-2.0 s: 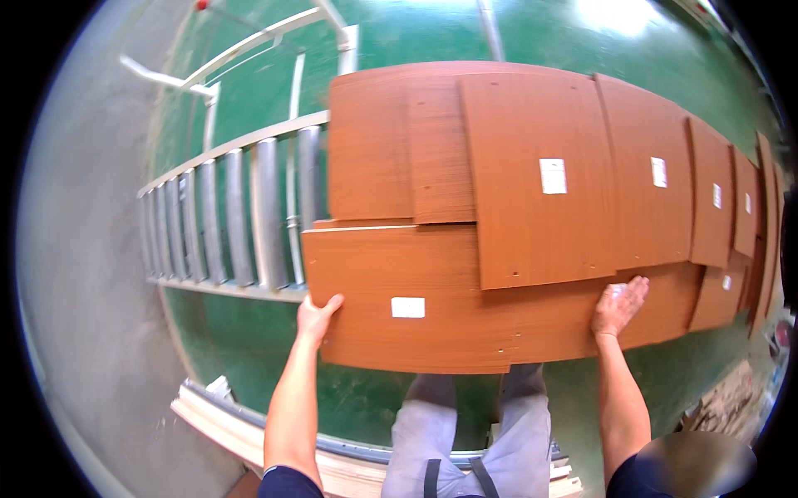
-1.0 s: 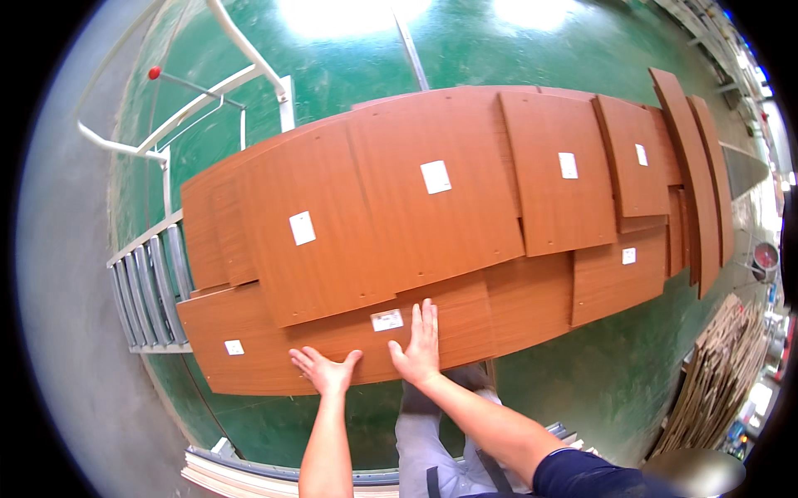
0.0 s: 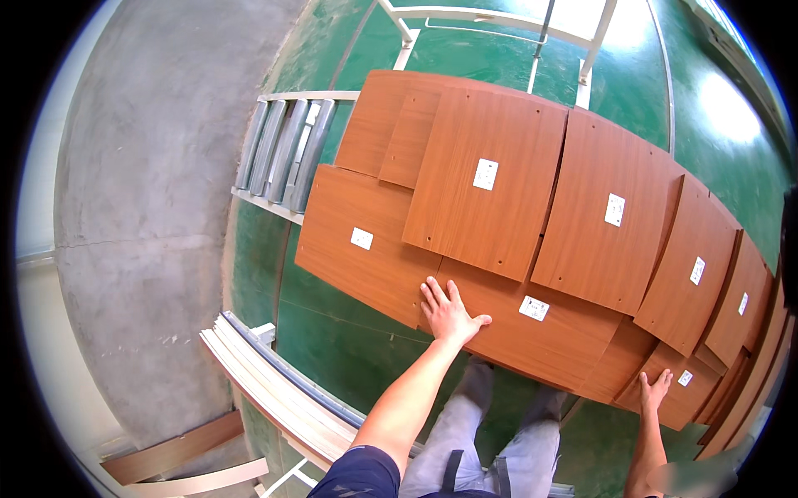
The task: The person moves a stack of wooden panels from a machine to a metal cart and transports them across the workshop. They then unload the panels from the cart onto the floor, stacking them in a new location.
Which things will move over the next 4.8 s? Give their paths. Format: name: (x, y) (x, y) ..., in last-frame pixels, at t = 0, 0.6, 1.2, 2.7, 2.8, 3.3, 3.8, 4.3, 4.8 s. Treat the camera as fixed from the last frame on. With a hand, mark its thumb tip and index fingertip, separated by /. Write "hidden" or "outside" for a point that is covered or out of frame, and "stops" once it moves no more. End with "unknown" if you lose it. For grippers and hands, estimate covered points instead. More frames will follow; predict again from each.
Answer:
stack of brown wooden panels: (592, 261) (645, 289) (648, 289) (689, 320) (701, 320) (672, 313) (691, 316) (703, 325) (709, 331)
metal roller cart with white handle: (299, 152) (299, 152) (299, 152) (698, 147) (716, 160) (702, 160) (711, 163) (737, 191) (746, 212)
left hand: (486, 319)/(445, 282) (463, 315)/(427, 274) (462, 315)/(425, 272) (620, 386)/(604, 348) (623, 383)/(608, 345) (628, 385)/(611, 345) (623, 384)/(607, 345) (620, 381)/(605, 340) (614, 377)/(602, 337)

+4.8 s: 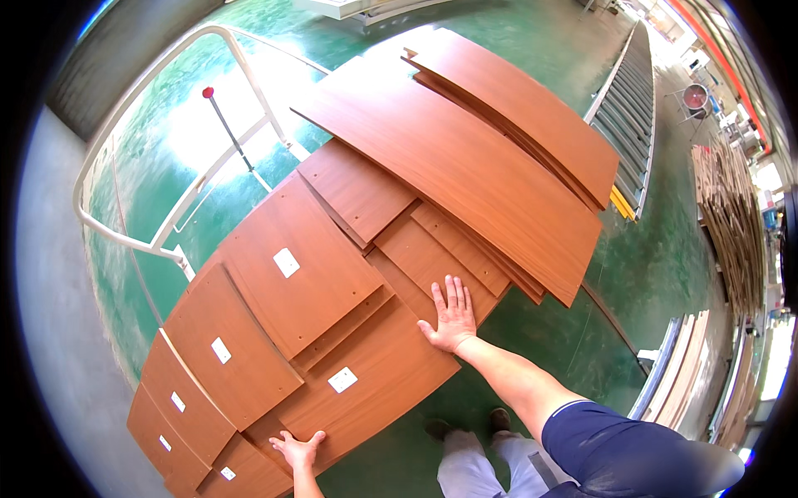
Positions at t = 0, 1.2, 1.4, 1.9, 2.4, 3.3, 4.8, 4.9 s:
stack of brown wooden panels: (343, 286) (297, 352) (294, 353) (340, 296) (344, 290) (362, 270) (410, 226) (408, 227)
metal roller cart with white handle: (182, 259) (172, 277) (172, 280) (189, 243) (193, 238) (196, 236) (227, 158) (226, 161)
left hand: (325, 436)/(279, 434) (333, 434)/(287, 434) (332, 435)/(286, 435) (329, 438)/(285, 436) (330, 447)/(285, 446) (328, 451)/(287, 448) (417, 343)/(382, 309) (419, 342)/(385, 310)
right hand: (421, 323)/(438, 283) (439, 310)/(443, 275) (438, 306)/(441, 272) (448, 298)/(450, 260) (441, 306)/(441, 267) (435, 296)/(435, 260) (578, 192)/(588, 189) (579, 190)/(590, 182)

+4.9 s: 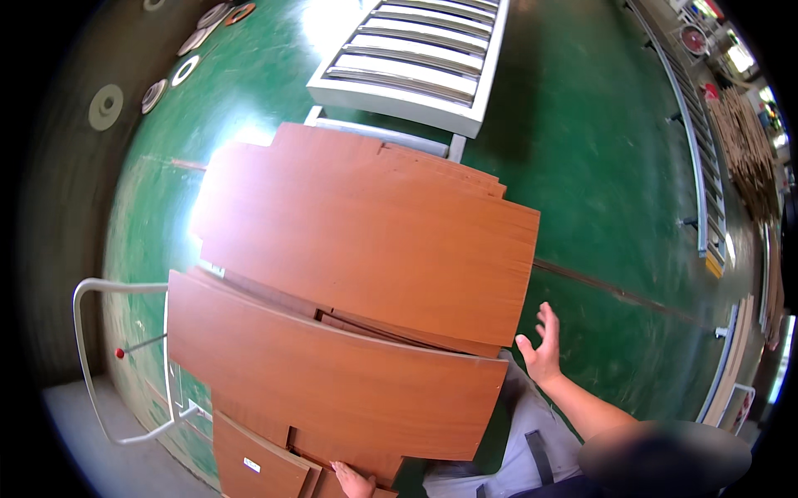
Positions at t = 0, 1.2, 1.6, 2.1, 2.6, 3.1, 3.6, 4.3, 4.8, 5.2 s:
stack of brown wooden panels: (343, 355) (304, 412) (307, 410) (344, 358) (319, 369) (303, 414) (297, 429) (296, 426) (299, 441) (294, 419)
metal roller cart with white handle: (171, 371) outside stops
left hand: (373, 473)/(339, 458) (382, 477)/(351, 471) (383, 477)/(352, 470) (374, 478)/(345, 472) (372, 476)/(340, 474) (379, 469)/(350, 464) (381, 462)/(351, 459) (378, 458)/(348, 454) (379, 458)/(351, 453) (373, 459)/(344, 455)
right hand: (520, 338)/(545, 305) (374, 401)/(359, 369) (372, 401)/(357, 368) unknown

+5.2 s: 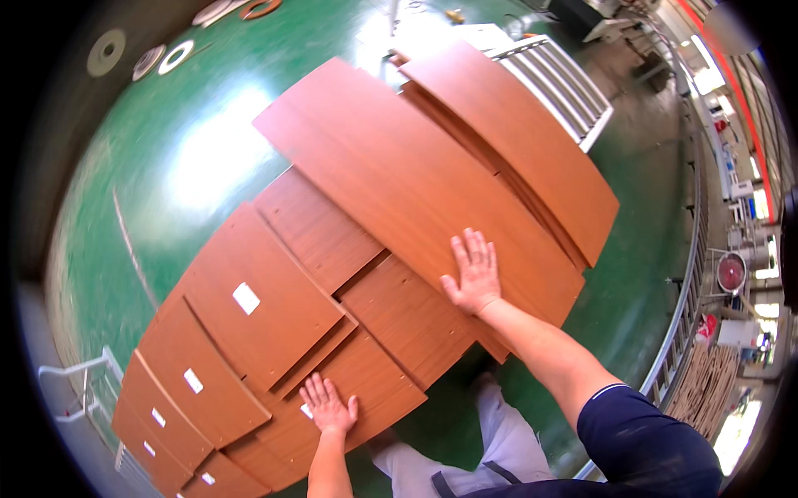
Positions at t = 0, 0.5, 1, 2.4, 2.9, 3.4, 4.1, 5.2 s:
stack of brown wooden panels: (330, 293) (341, 285) (387, 266) (446, 205) (441, 202) (437, 165) (444, 184) (444, 184)
left hand: (353, 400)/(323, 379) (350, 404)/(321, 383) (359, 389)/(331, 374) (545, 230)/(525, 214) (545, 212)/(520, 201) (566, 144)/(535, 135) (555, 105)/(534, 113) (552, 105)/(549, 124)
right hand: (446, 279)/(458, 238) (453, 266)/(462, 225) (574, 173)/(583, 151) (560, 146)/(556, 150) (562, 143)/(559, 149) (593, 97)/(584, 96) (592, 53)/(581, 53) (535, 4)/(525, 2)

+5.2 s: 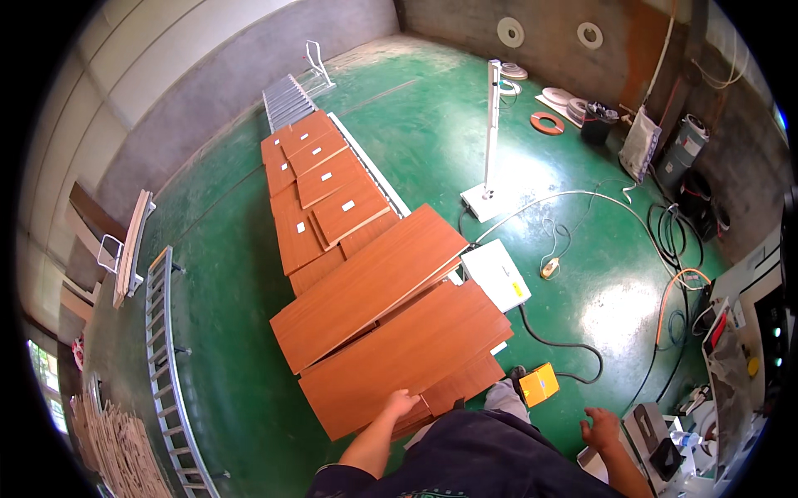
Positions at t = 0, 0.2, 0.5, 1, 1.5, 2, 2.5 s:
left hand: (419, 398)/(407, 394) (412, 412)/(399, 408) (420, 419)/(410, 419) (417, 407)/(408, 406) (422, 410)/(413, 408) (433, 422)/(423, 421) (440, 419)/(432, 418)

